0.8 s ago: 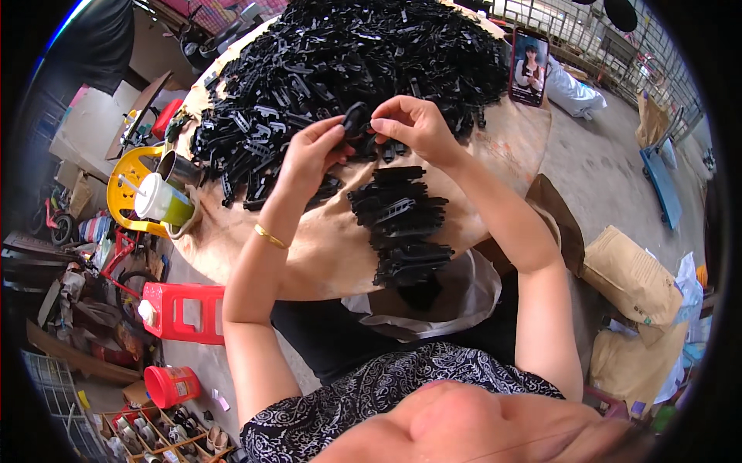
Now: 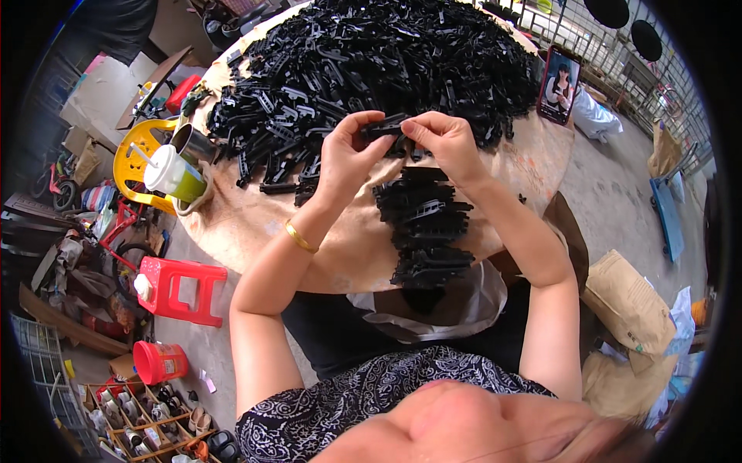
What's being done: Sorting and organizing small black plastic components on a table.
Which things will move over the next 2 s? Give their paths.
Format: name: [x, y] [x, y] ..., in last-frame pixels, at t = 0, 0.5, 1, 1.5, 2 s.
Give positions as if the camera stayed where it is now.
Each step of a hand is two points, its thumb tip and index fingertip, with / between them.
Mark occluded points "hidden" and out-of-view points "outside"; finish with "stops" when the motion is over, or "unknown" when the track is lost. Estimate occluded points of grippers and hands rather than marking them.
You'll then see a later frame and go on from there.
black plastic clip component: [384, 126] [392, 136] [398, 140] [397, 146] [446, 126]
left hand: [389, 139]/[383, 119] [387, 151]/[384, 123] [388, 153]/[388, 128] [387, 158]/[392, 138] [452, 140]/[436, 118]
right hand: [404, 127]/[402, 127] [400, 155]/[398, 127] [404, 156]/[403, 132] [415, 137]/[409, 125] [447, 121]/[452, 109]

